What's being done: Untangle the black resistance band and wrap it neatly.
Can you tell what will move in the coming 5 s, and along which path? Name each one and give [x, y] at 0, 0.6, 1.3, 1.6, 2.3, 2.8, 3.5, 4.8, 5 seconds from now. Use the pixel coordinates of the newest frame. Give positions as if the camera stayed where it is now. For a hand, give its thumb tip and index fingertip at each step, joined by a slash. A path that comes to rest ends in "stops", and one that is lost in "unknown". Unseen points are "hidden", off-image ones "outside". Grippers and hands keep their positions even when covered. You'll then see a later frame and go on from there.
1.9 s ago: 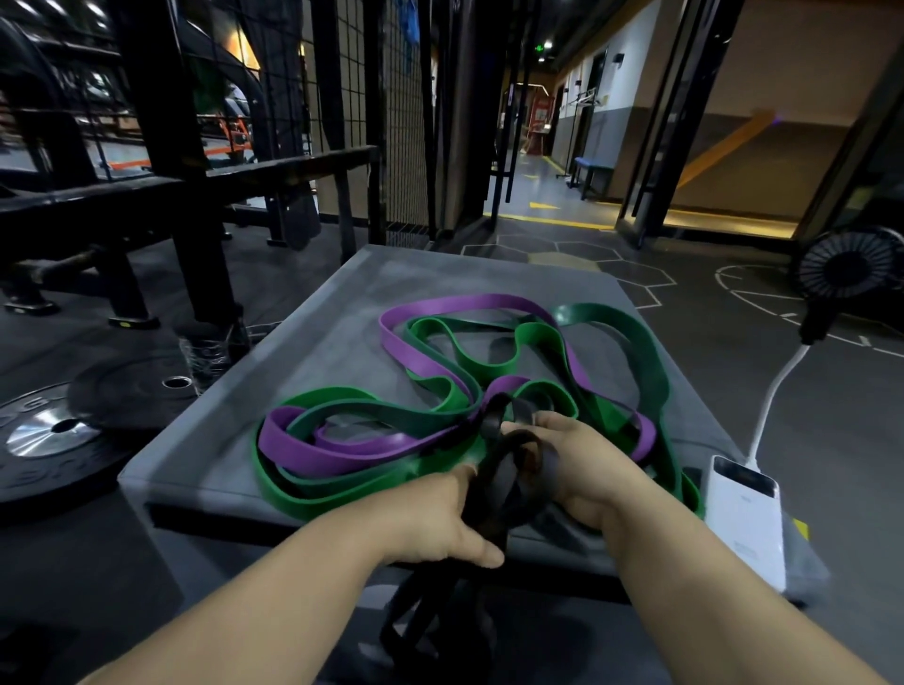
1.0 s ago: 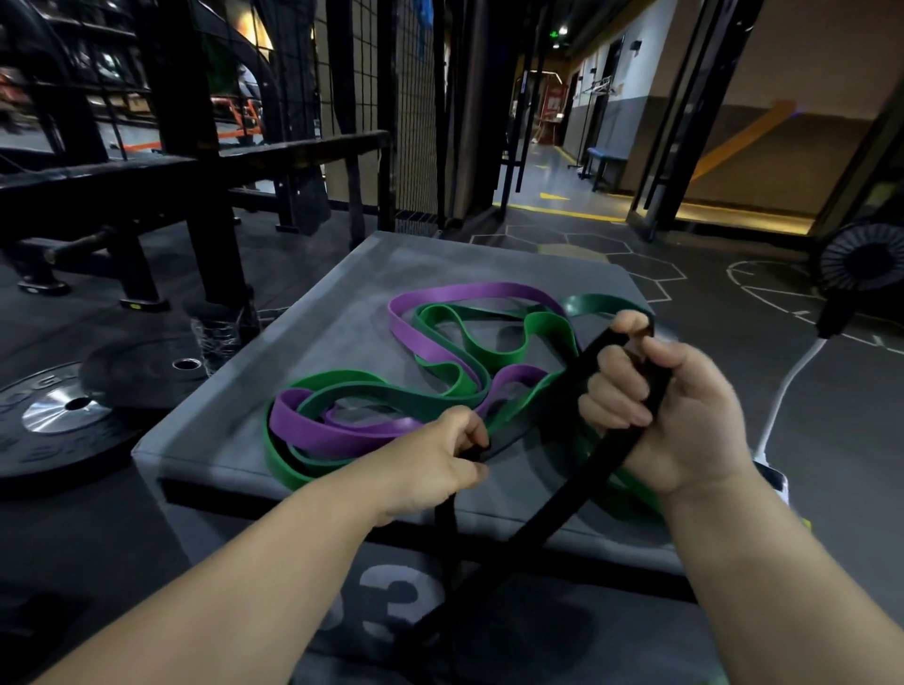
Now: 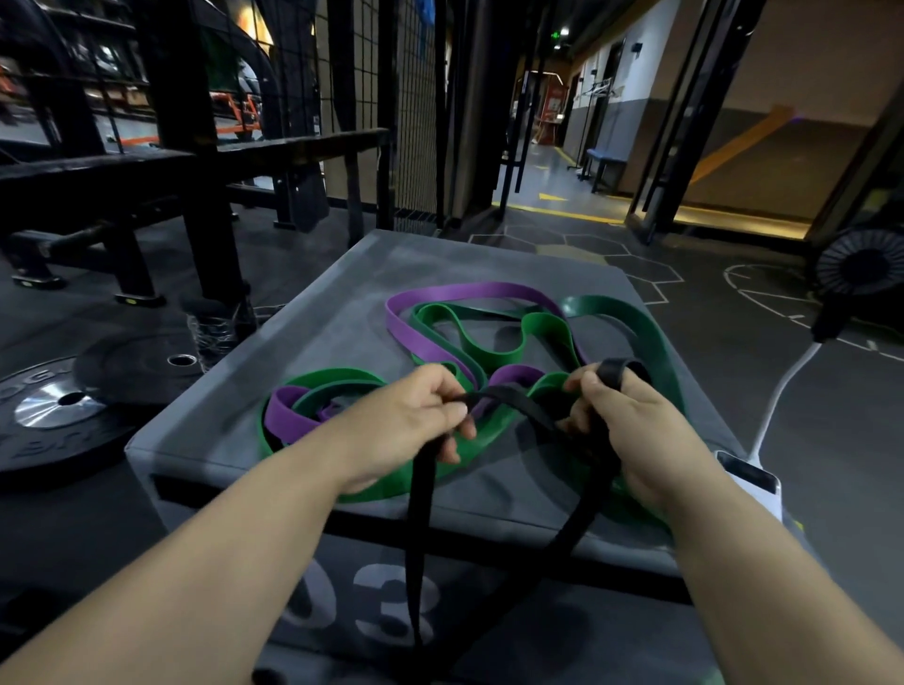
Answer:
black resistance band: [544, 424] [519, 489] [488, 487] [492, 480] [486, 487] [487, 495] [587, 452] [520, 461] [505, 463]
left hand: [464, 408]/[468, 409] [513, 429]/[514, 433] [480, 477]/[481, 436] [490, 428]/[476, 429] [499, 401]/[508, 416] [522, 396]/[528, 397] [505, 488]/[510, 488] [522, 442]/[494, 414] [528, 418]/[471, 402]
right hand: [582, 371]/[565, 389] [490, 444]/[462, 476] [519, 416]/[508, 462] [533, 408]/[529, 452] [530, 380]/[500, 447] [533, 388]/[526, 466] [698, 285]/[674, 298] [519, 372]/[501, 398] [505, 381]/[501, 408]

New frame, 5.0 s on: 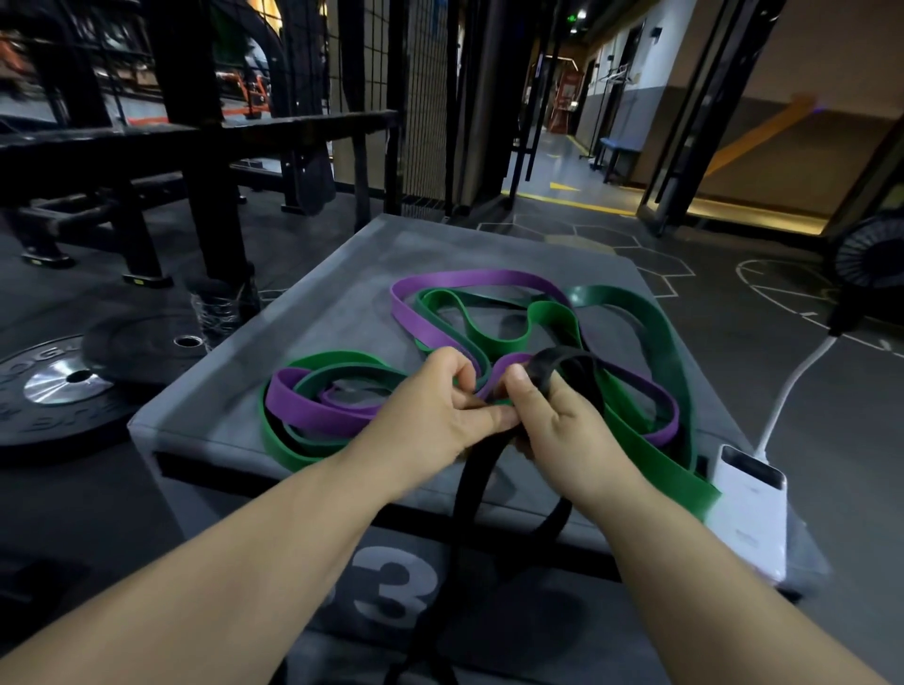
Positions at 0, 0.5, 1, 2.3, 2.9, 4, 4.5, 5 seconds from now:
black resistance band: [506, 449] [588, 440] [547, 463] [522, 469] [498, 467] [615, 412] [631, 400] [699, 401]
left hand: [531, 405]/[473, 387] [510, 430]/[505, 418] [457, 359]/[460, 344] [511, 362]/[543, 398] [484, 336]/[502, 368] [497, 432]/[497, 439] [435, 351]/[445, 357] [461, 484]/[459, 486]
right hand: [509, 367]/[504, 394] [599, 307]/[595, 352] [534, 422]/[527, 461] [565, 360]/[572, 422] [522, 390]/[525, 424] outside [783, 277]/[741, 263] [876, 278]/[851, 278]

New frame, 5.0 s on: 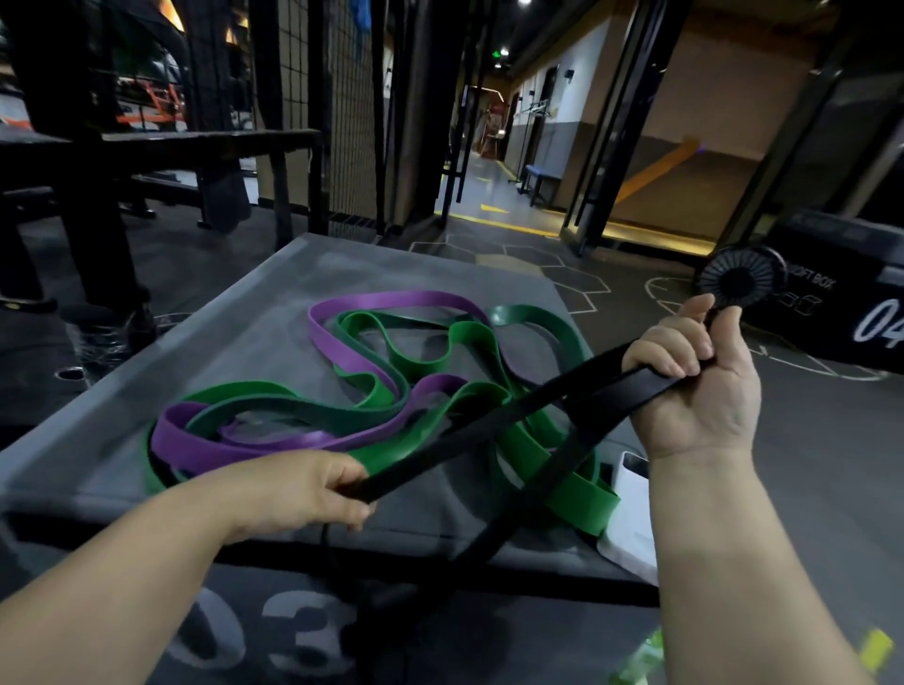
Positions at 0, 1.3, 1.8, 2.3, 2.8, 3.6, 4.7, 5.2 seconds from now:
black resistance band: [586, 417] [440, 467] [420, 518] [402, 536] [430, 547] [487, 465] [530, 419] [560, 432]
left hand: [371, 515]/[368, 518] [421, 426]/[427, 406] [401, 411]/[405, 416] [433, 397]/[421, 433] [427, 421]/[459, 416] [462, 503]/[461, 500] [326, 378]/[320, 393] [367, 470]/[336, 465]
right hand: [718, 302]/[697, 303] [443, 366]/[407, 448] [392, 462]/[408, 512] [424, 442]/[439, 494] [453, 369]/[472, 458] [559, 313]/[517, 332] [630, 317]/[580, 345] [649, 322]/[615, 353]

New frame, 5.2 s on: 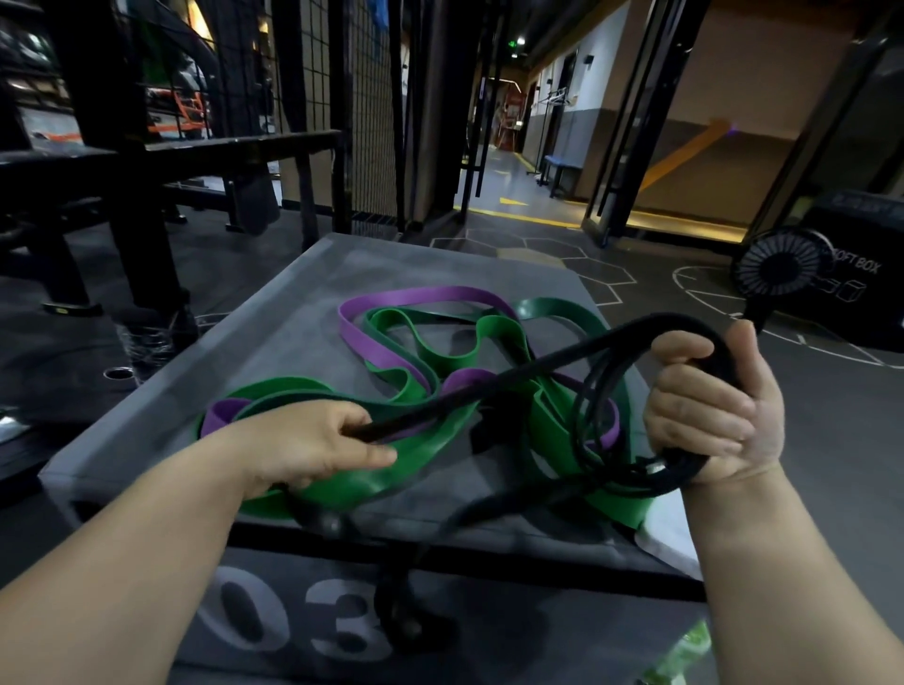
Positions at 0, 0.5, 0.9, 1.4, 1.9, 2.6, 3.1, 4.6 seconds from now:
black resistance band: [600, 424] [601, 407] [579, 420] [529, 448] [472, 470] [466, 471] [511, 427] [518, 428]
left hand: [407, 462]/[376, 458] [458, 469]/[444, 469] [484, 473]/[492, 449] [475, 474]/[498, 438] [461, 412]/[457, 410] [454, 372]/[440, 402] [442, 450]/[450, 418] [488, 466]/[487, 459]
right hand: [692, 312]/[657, 343] [725, 296]/[682, 313] [706, 301]/[688, 318] [524, 360]/[536, 352] [471, 376]/[451, 382] [438, 411]/[447, 451] [562, 337]/[556, 367] [573, 329]/[553, 355]

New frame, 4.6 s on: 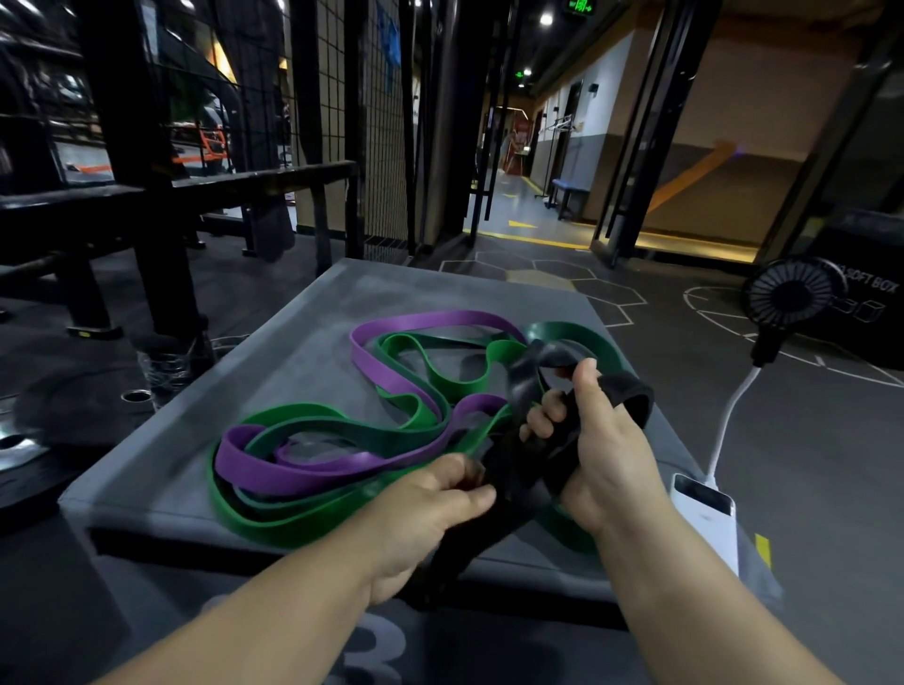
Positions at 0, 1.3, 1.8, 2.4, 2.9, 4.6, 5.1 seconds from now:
black resistance band: [530, 459] [480, 455] [474, 475] [475, 501] [485, 499] hidden [493, 497]
left hand: [500, 497]/[499, 489] [394, 381]/[402, 381] [412, 385]/[386, 344] [380, 367]/[393, 375] [364, 374]/[378, 372] unknown
right hand: [584, 360]/[564, 385] [466, 468]/[484, 481] [453, 486]/[486, 521] [474, 539]/[510, 551] [493, 517]/[505, 563] unknown

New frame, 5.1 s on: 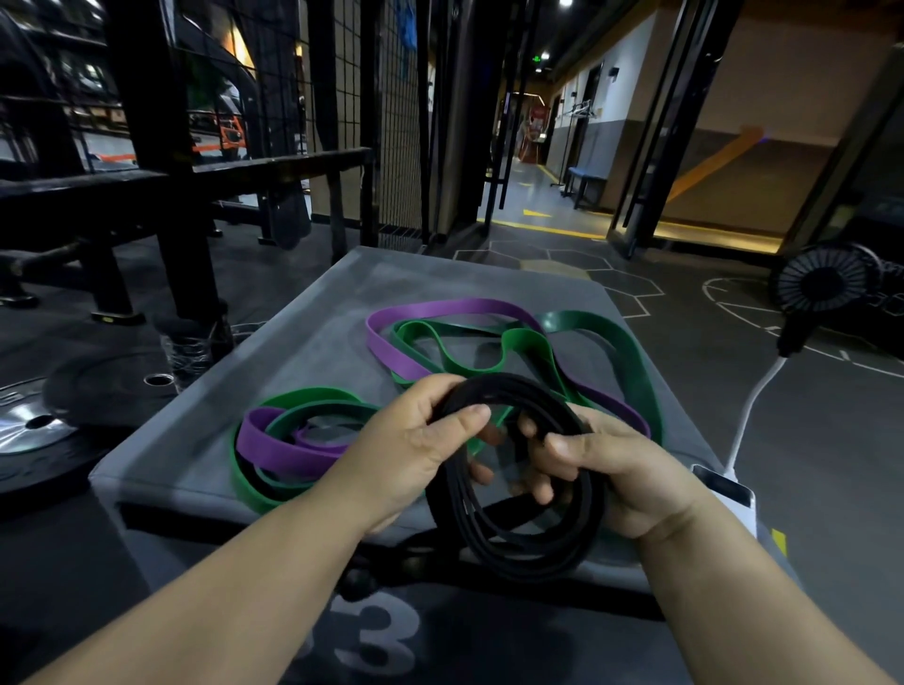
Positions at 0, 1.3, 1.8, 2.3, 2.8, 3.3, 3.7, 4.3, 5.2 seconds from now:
black resistance band: [511, 480] [467, 467] [409, 405] [361, 380] [342, 372] [370, 386] [400, 426] [466, 458] [463, 448]
left hand: [486, 407]/[494, 399] [484, 371]/[476, 408] [365, 294]/[403, 321] [271, 272]/[311, 293] [229, 265]/[271, 290] [331, 299]/[361, 329] [399, 333]/[417, 365] [497, 396]/[502, 399] [457, 381]/[467, 404]
right hand: [549, 442]/[526, 435] [461, 412]/[483, 450] [440, 473]/[435, 444] [464, 450]/[477, 464] [478, 481]/[495, 454] [499, 453]/[506, 411] [496, 480]/[480, 432] [482, 455]/[489, 427] [448, 469]/[461, 431]

